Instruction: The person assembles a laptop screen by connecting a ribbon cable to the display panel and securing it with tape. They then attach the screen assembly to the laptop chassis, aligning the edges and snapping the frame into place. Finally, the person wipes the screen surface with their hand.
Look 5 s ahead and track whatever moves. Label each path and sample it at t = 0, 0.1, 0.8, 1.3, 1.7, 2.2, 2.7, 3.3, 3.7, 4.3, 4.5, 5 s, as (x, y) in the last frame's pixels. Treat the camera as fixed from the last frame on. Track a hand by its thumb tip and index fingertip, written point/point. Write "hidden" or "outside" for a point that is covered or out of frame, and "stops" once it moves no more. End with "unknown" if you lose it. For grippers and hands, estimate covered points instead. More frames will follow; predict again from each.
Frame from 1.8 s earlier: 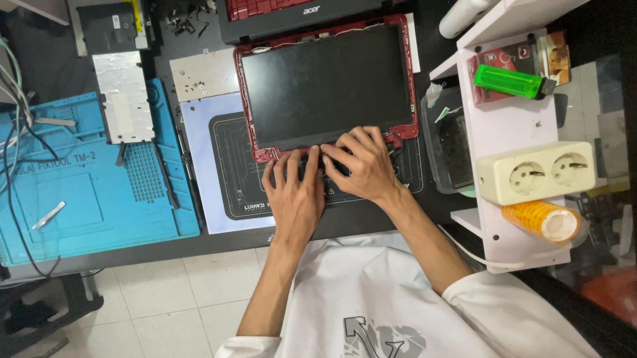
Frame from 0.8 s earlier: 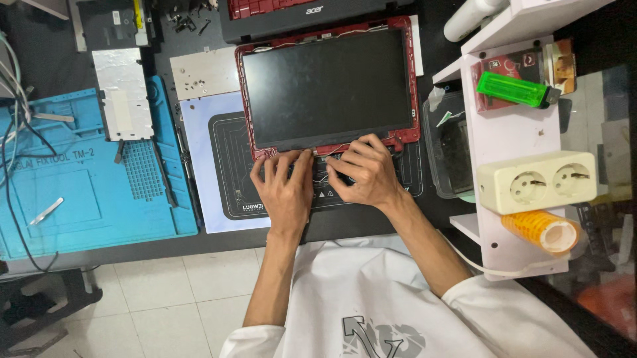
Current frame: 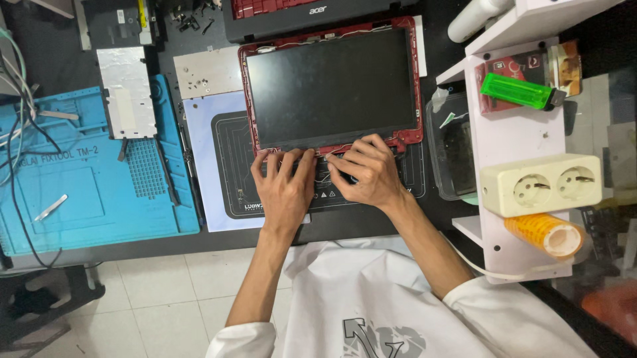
left hand: (312, 162)/(311, 151) (307, 161)/(309, 151) (307, 166)/(309, 153) (311, 173)/(305, 154) (301, 170)/(297, 157) (299, 169)/(293, 155) (309, 177)/(292, 155) (307, 177)/(291, 155) (307, 177)/(294, 153) (307, 179)/(296, 155) (312, 183)/(311, 161) (320, 181)/(312, 157)
right hand: (332, 164)/(329, 159) (331, 165)/(328, 158) (333, 165)/(326, 153) (332, 166)/(324, 153) (332, 168)/(324, 154) (333, 169)/(321, 152) (331, 169)/(321, 153) (331, 167)/(320, 149) (329, 170)/(330, 148) (329, 152)/(327, 138) (328, 149)/(327, 138) (320, 151)/(320, 143)

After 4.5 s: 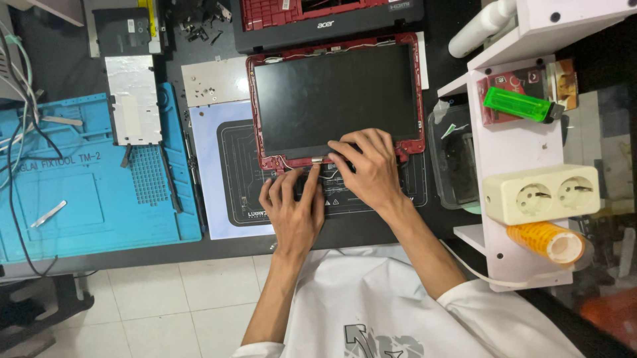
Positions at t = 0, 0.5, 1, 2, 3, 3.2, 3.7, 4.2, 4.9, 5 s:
left hand: (316, 188)/(315, 166) (324, 186)/(316, 162) (325, 184)/(318, 160) (326, 187)/(311, 159) (304, 162)/(301, 140) (306, 159)/(303, 137) (309, 158)/(306, 140) (295, 142)/(299, 122) (311, 154)/(315, 129) (311, 155)/(314, 130)
right hand: (332, 154)/(332, 143) (325, 157)/(325, 148) (327, 157)/(322, 150) (339, 163)/(331, 153) (338, 170)/(326, 158) (326, 193)/(323, 154) (326, 202)/(325, 151) (328, 196)/(324, 152) stops

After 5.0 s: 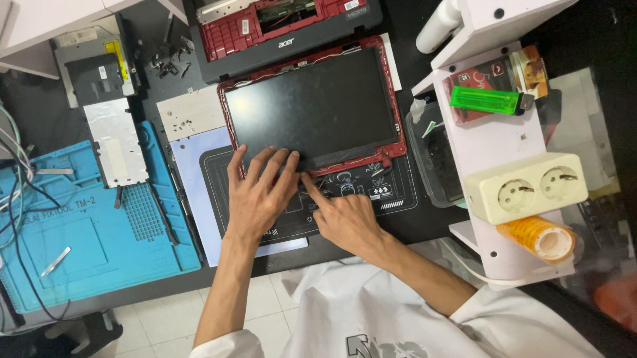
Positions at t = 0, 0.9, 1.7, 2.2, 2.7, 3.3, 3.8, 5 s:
thin black screwdriver: (183, 213) (183, 213) (183, 213) (183, 213) (183, 213) (170, 214) (171, 212) (293, 173)
left hand: (295, 175)/(293, 152) (294, 179)/(293, 170) (340, 167)/(341, 137) (357, 162)/(360, 138) (344, 173)/(343, 149) (180, 232)/(169, 227) (179, 234)/(169, 230) (272, 190)/(275, 182)
right hand: (318, 213)/(307, 172) (334, 199)/(324, 182) (355, 181)/(355, 151) (364, 175)/(372, 144) (358, 172)/(363, 145) (345, 150)/(344, 140) (340, 144)/(335, 140) (337, 158)/(340, 138)

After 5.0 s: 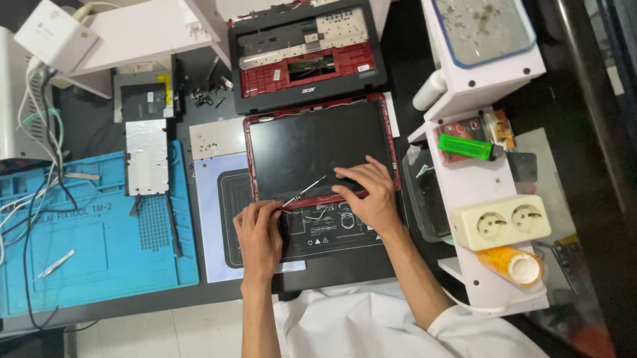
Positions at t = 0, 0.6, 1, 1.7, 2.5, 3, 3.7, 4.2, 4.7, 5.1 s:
thin black screwdriver: (296, 198) (308, 184) (304, 182) (305, 184) (330, 174) (369, 188) hidden hidden hidden hidden
left hand: (276, 210)/(279, 203) (289, 190)/(291, 183) (283, 191)/(287, 179) (282, 200)/(295, 178) (295, 190)/(307, 176) (339, 190)/(337, 186) (358, 163)/(367, 159) (365, 165)/(370, 163) (383, 162)/(388, 155) (392, 168)/(393, 163)
right hand: (335, 187)/(339, 171) (347, 172)/(346, 166) (344, 170)/(347, 164) (345, 176)/(346, 171) (364, 177)/(366, 171) (375, 189)/(378, 182) (357, 209)/(361, 183) (356, 209)/(362, 189) (357, 213)/(363, 203) (358, 215)/(364, 203)

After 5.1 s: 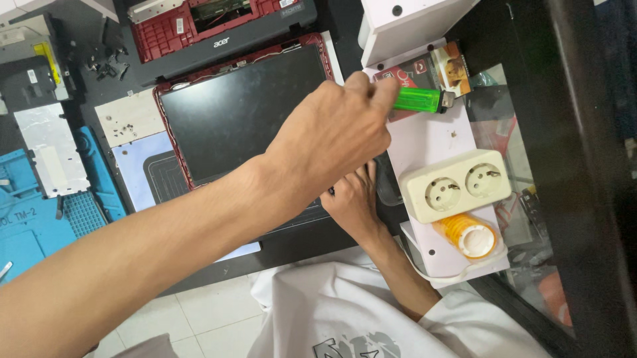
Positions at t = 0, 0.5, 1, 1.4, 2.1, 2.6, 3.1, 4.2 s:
laptop screen in red lid: (249, 115) (249, 115) (249, 115) (249, 115) (249, 115) (249, 115) (249, 115) (239, 133)
left hand: (337, 130)/(338, 123) (345, 128)/(351, 114) (345, 129)/(357, 111) (340, 127)/(349, 110) (335, 113)/(342, 98) (337, 125)/(338, 113) (369, 115)/(358, 108) (170, 181)/(174, 164)
right hand: (320, 182)/(325, 168) (314, 182)/(321, 164) (312, 180)/(321, 156) (313, 177)/(322, 156) (318, 179)/(324, 162) (318, 180)/(323, 162) (315, 181)/(321, 162) (323, 162)/(334, 129)

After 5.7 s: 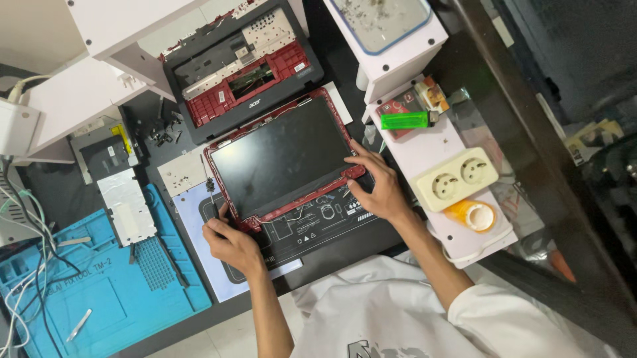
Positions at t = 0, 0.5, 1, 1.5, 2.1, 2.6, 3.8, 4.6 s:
thin black screwdriver: (214, 197) (219, 199) (219, 197) (221, 195) (231, 191) (213, 208) (222, 224) (222, 224)
left hand: (212, 219)/(225, 211) (216, 218)/(229, 212) (214, 215)/(227, 209) (217, 216)/(230, 211) (224, 215)/(231, 214) (216, 233)/(217, 235) (278, 236)/(276, 230) (254, 240)/(254, 222)
right hand: (352, 181)/(349, 157) (360, 175)/(357, 155) (359, 170)/(358, 149) (364, 167)/(362, 147) (353, 181)/(352, 161) (343, 196)/(341, 177) (315, 219)/(308, 211) (306, 242)/(305, 241)

